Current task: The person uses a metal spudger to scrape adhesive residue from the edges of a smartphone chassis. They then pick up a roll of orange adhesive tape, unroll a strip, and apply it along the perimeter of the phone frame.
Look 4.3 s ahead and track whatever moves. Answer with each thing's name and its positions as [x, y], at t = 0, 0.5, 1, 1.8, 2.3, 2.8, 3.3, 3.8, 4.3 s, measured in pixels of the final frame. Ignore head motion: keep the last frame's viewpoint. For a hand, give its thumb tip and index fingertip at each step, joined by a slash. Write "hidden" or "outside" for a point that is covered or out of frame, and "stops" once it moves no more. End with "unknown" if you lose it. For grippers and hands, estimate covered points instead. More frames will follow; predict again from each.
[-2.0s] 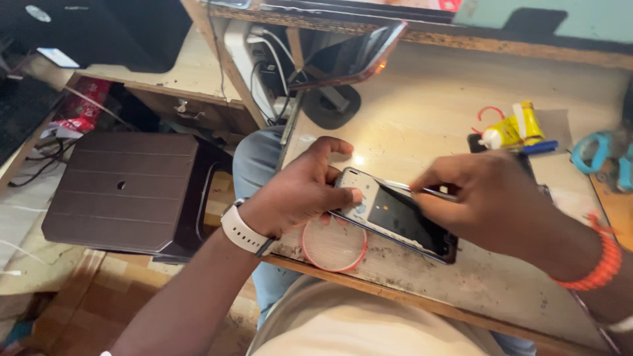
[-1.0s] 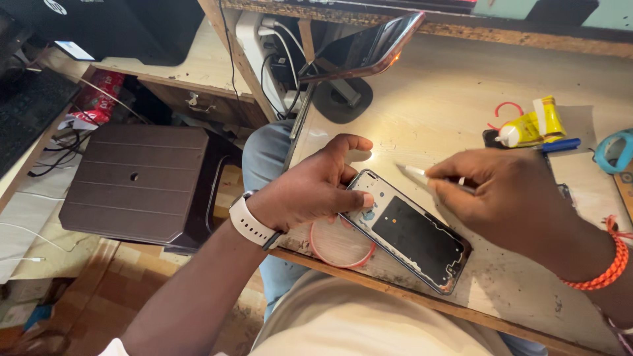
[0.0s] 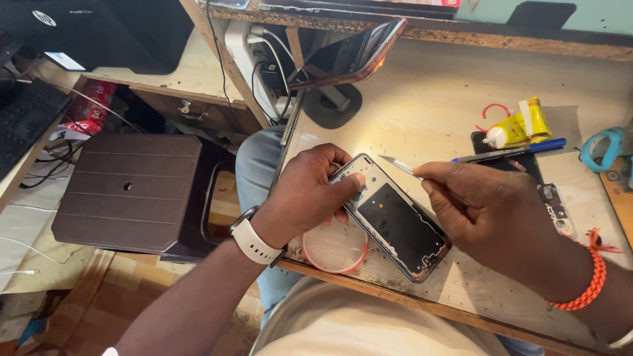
smartphone chassis: [390, 217] [388, 218] [384, 218] [378, 247] [377, 255] [380, 257] [375, 205] stops
metal spudger: [415, 173] [409, 181] [384, 173] [413, 181] [405, 182] [407, 184] [438, 148] [439, 151] [449, 185]
left hand: [363, 178]/[354, 176] [363, 179]/[355, 177] [366, 182]/[353, 182] [369, 189]/[367, 193] [370, 197]/[371, 198] [369, 201]/[368, 199] [355, 170]/[354, 170] [362, 173]/[353, 163] [360, 181]/[352, 163]
right hand: [430, 188]/[421, 170] [423, 195]/[413, 177] [401, 202]/[390, 183] [451, 200]/[422, 179] [447, 199]/[416, 182] [443, 199]/[419, 185] [433, 161]/[429, 132] [428, 179]/[428, 156] [422, 180]/[419, 166]

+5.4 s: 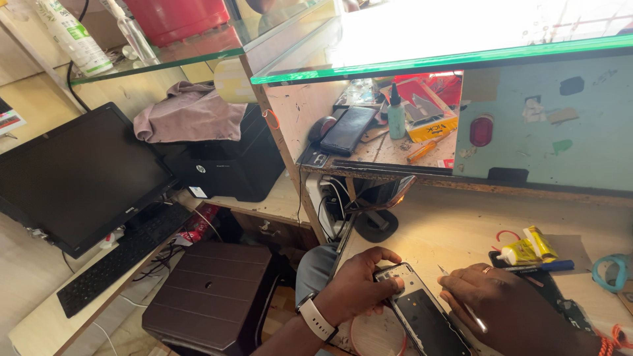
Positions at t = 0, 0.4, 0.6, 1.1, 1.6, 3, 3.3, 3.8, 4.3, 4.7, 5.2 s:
smartphone chassis: [418, 311] [420, 314] [419, 314] [419, 314] [419, 314] [430, 320] [426, 319] [425, 322] stops
metal spudger: [467, 306] [465, 304] [463, 306] [463, 305] [464, 306] [469, 307] [469, 309] [467, 304] [461, 328] stops
right hand: [448, 302]/[448, 287] [449, 304]/[446, 287] [451, 307]/[444, 288] [449, 308]/[442, 292] [449, 308]/[443, 293] [452, 305]/[447, 290] [451, 306]/[444, 290] [446, 298]/[440, 282] [445, 324]/[449, 317] [446, 324]/[450, 321] [443, 323]/[452, 322]

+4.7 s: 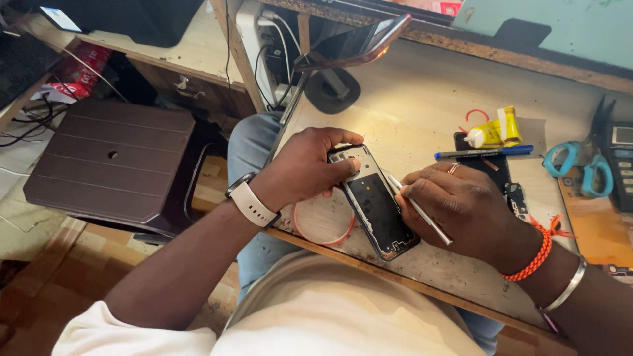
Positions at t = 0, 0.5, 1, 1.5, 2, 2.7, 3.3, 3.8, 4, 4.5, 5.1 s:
smartphone chassis: [373, 202] [373, 202] [372, 202] [369, 209] [369, 209] [373, 208] [377, 206] [360, 190] [340, 196] [338, 200] [335, 198]
metal spudger: [417, 208] [418, 208] [399, 200] [387, 197] [392, 201] [406, 181] [413, 181] [420, 185] [417, 192] [413, 196] [393, 182]
left hand: [358, 167]/[361, 146] [358, 167]/[359, 146] [361, 167]/[358, 146] [356, 167]/[356, 142] [357, 171]/[339, 149] [362, 173]/[343, 155] [368, 175]/[353, 147] [350, 154]/[347, 138] [347, 153]/[352, 141] [347, 160]/[352, 144] [349, 158]/[346, 150]
right hand: [403, 202]/[410, 199] [400, 201]/[412, 200] [381, 192]/[402, 198] [371, 189]/[391, 193] [375, 187]/[391, 191] [385, 178]/[392, 173] [392, 175]/[398, 170] [402, 179]/[414, 175] [397, 188]/[404, 185] [392, 189]/[405, 192] [378, 178]/[387, 176]

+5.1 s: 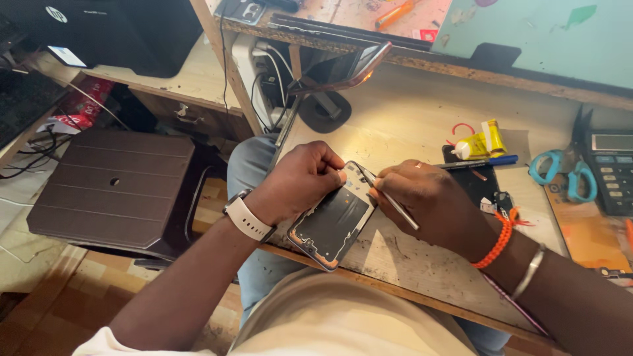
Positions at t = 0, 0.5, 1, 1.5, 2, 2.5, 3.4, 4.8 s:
smartphone chassis: [335, 217] [341, 210] [341, 212] [341, 214] [340, 183] [342, 176] [350, 206] [351, 201]
metal spudger: [389, 199] [416, 215] [418, 198] [416, 197] [428, 200] [424, 205] [423, 204] [442, 230]
left hand: [347, 178]/[344, 170] [339, 186]/[344, 173] [336, 191]/[349, 180] [336, 193]/[351, 183] [321, 166]/[325, 148] [325, 162]/[321, 147] [333, 185]/[333, 167] [334, 179]/[330, 164]
right hand: [375, 196]/[383, 194] [397, 205]/[419, 209] [390, 193]/[391, 186] [391, 196]/[389, 190] [407, 200]/[406, 192] [405, 203]/[408, 198] [401, 199]/[405, 192] [412, 226]/[423, 222]

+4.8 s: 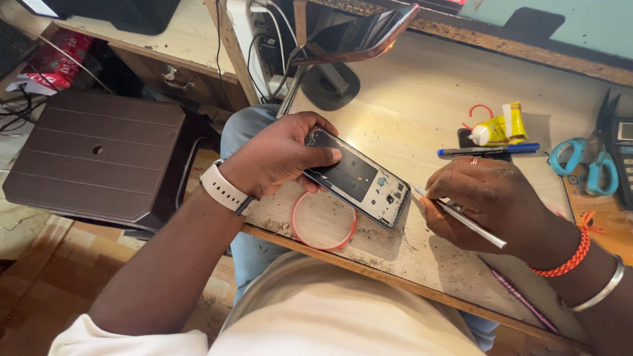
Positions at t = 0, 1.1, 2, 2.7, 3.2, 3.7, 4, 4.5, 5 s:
metal spudger: [457, 215] [460, 220] [448, 192] [472, 182] [464, 194] [472, 208] [471, 208] [457, 210] [449, 206]
right hand: [423, 209]/[436, 206] [426, 209]/[438, 205] [428, 189]/[425, 176] [475, 194]/[473, 173] [466, 212]/[474, 199] [466, 222]/[479, 209] [466, 220]/[478, 209] [456, 223]/[472, 226] [448, 223]/[457, 218]

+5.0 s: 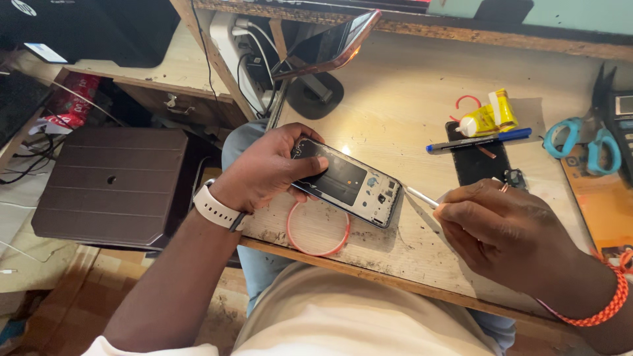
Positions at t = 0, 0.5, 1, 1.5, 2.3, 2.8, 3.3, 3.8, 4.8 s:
metal spudger: [435, 204] [417, 194] [428, 200] [398, 184] [402, 187] [367, 168] [357, 163] [369, 171] [346, 158]
left hand: [324, 161]/[323, 148] [328, 163]/[327, 150] [329, 162]/[326, 148] [333, 170]/[328, 157] [335, 167]/[330, 155] [329, 166]/[323, 154] [329, 169]/[320, 155] [330, 168]/[318, 156] [335, 172]/[323, 165]
right hand: [436, 221]/[443, 216] [429, 215]/[430, 208] [432, 214]/[432, 200] [415, 204]/[414, 192] [414, 208]/[414, 193] [386, 189]/[381, 178] [373, 180]/[372, 170] [377, 183]/[374, 173] [363, 176]/[358, 163]

